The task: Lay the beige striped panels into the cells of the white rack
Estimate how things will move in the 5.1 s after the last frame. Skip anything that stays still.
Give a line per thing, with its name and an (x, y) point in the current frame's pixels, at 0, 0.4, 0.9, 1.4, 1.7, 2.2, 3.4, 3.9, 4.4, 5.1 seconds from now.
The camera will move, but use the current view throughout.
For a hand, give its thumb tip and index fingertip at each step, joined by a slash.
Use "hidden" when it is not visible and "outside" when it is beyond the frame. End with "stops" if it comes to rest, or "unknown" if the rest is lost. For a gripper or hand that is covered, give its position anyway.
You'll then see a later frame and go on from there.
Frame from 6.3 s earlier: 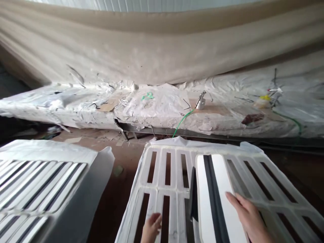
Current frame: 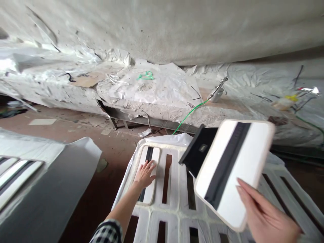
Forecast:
beige panel with black stripe: (230, 169) (181, 178) (173, 176) (169, 181) (167, 179) (166, 176) (170, 176) stops
beige panel with black stripe: hidden hidden hidden hidden hidden hidden outside outside (237, 195) (220, 186)
left hand: (154, 176)/(157, 165) (154, 173)/(156, 165) (155, 172)/(155, 165) (157, 171)/(157, 163) stops
right hand: (231, 189)/(232, 180) (186, 183)/(183, 178) (177, 178)/(180, 170) (173, 181)/(173, 179) (171, 179)/(171, 177) (171, 175)/(171, 175) outside unknown

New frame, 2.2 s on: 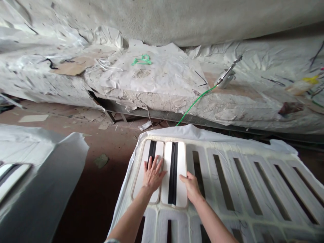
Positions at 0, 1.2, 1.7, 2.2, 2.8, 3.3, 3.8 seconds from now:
beige panel with black stripe: hidden outside outside (271, 204) (245, 190) (218, 185) (219, 184)
right hand: (180, 175)/(180, 174) outside unknown

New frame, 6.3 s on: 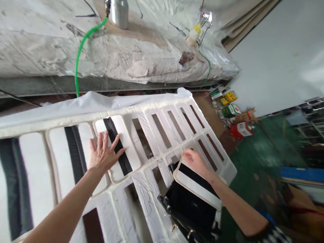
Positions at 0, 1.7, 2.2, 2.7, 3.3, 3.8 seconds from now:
beige panel with black stripe: (198, 182) hidden (151, 138) (147, 139) stops
left hand: (123, 148)/(118, 134) (124, 147)/(120, 133) (123, 134)/(119, 122) (128, 135)/(127, 123) (136, 137)/(136, 125) (139, 144)/(141, 133)

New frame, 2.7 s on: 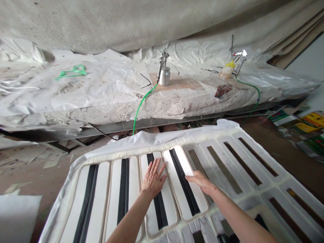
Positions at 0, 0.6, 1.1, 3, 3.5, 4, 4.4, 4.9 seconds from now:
beige panel with black stripe: hidden hidden hidden hidden (234, 186) (233, 184) (219, 177) (214, 175)
left hand: (165, 175)/(165, 162) (173, 179)/(173, 165) (176, 189)/(178, 175) (201, 199)/(197, 182) (198, 182)/(194, 168) (196, 178)/(194, 165) (198, 178)/(193, 165) (201, 173)/(197, 161)
right hand: (185, 178)/(185, 180) (184, 172)/(188, 168) (190, 189)/(190, 175) unknown

